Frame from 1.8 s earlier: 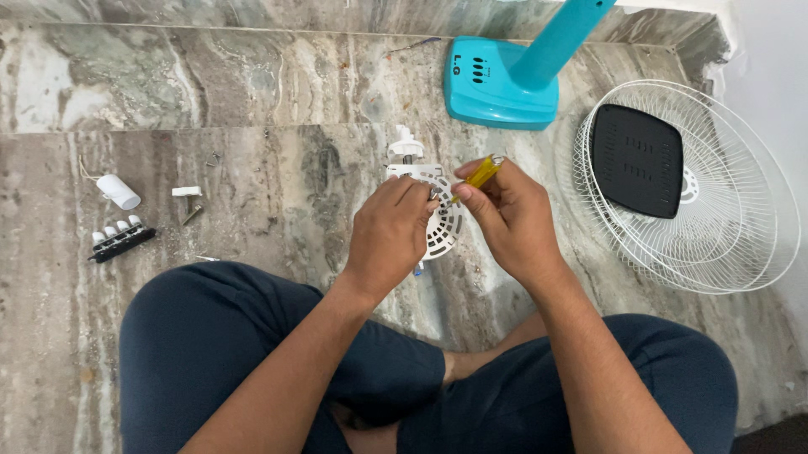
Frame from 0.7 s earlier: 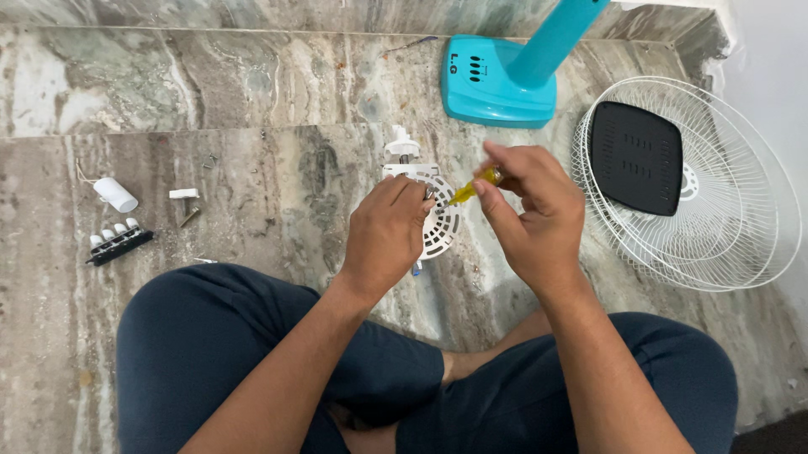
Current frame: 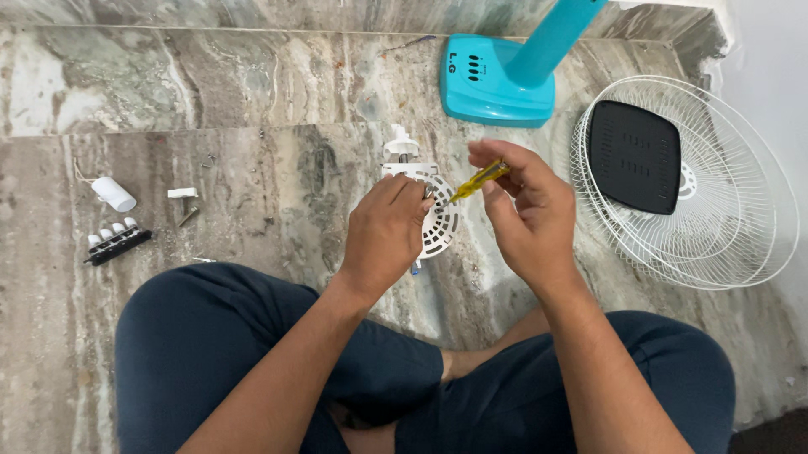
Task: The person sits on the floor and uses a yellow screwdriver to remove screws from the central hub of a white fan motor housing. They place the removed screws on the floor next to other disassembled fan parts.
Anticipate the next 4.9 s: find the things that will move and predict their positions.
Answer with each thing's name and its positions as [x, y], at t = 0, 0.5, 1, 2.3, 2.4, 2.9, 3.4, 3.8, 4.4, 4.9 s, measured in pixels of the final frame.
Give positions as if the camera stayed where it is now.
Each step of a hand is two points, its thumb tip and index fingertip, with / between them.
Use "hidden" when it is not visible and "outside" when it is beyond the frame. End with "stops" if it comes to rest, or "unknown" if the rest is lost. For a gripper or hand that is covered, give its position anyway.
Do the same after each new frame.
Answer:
yellow screwdriver: [473, 184] [527, 166] [464, 207] [462, 209] [461, 208] [462, 209] [462, 216] [450, 209] [453, 209] [470, 226]
right hand: [481, 185]/[482, 140] [497, 175]/[500, 152] [436, 217]/[450, 216] [439, 225]/[447, 209] [437, 220]/[444, 206] [438, 217]/[445, 208] [441, 222]/[447, 207] [439, 217]/[441, 209] [436, 215]/[447, 210] [463, 194]/[466, 197]

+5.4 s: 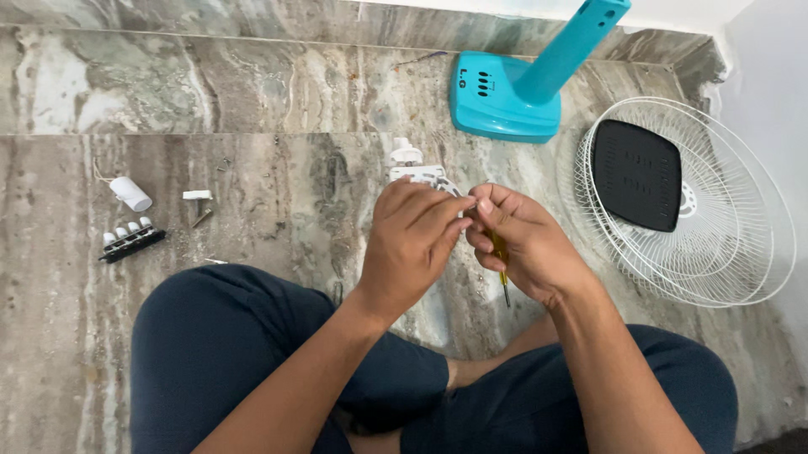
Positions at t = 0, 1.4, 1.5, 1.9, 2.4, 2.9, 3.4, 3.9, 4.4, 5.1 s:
yellow screwdriver: [500, 256] [432, 205] [429, 202] [428, 200] [433, 201] [483, 217] [511, 199] [506, 180] [499, 192] [498, 190]
white fan motor housing: [432, 187] [432, 187] [432, 187] [432, 187] [432, 187] [432, 187] [417, 215] [411, 212] [422, 222] [429, 228]
small metal screw: [471, 208] [387, 217] [387, 217] [394, 211] hidden hidden hidden hidden hidden hidden
left hand: [463, 221]/[466, 203] [379, 230]/[385, 208] [384, 232]/[392, 213] [394, 219]/[396, 214] [370, 219]/[386, 203] [381, 172]/[385, 157] [429, 203]/[430, 183] [430, 212]/[420, 184] [434, 219]/[429, 209] [439, 220]/[431, 214]
right hand: [480, 198]/[475, 213] [406, 217]/[422, 205] [404, 215]/[420, 204] [402, 213]/[416, 202] [414, 201]/[413, 198] [483, 155]/[473, 179] [512, 184]/[520, 170] [497, 182]/[532, 134] [483, 201]/[503, 162] [486, 194]/[509, 163]

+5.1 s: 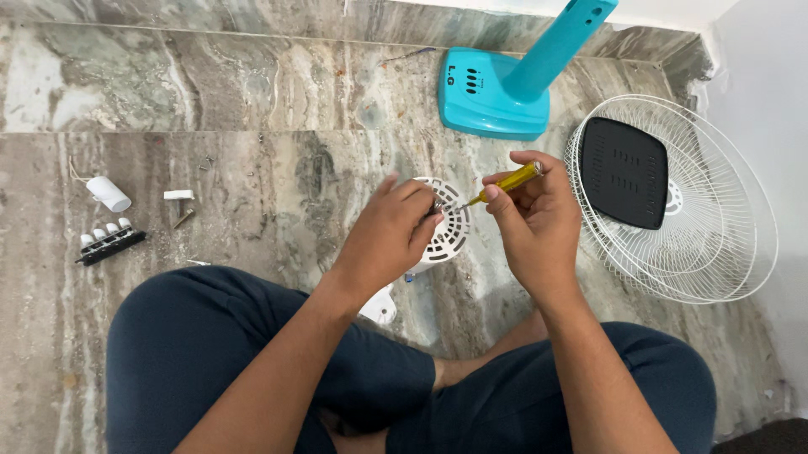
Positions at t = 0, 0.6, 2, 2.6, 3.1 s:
yellow screwdriver: [502, 185] [499, 186] [478, 186] [479, 188] [473, 188]
right hand: [489, 189]/[513, 158] [487, 192]/[509, 160] [466, 196]/[479, 159] [463, 196]/[487, 166] [458, 202]/[472, 160]

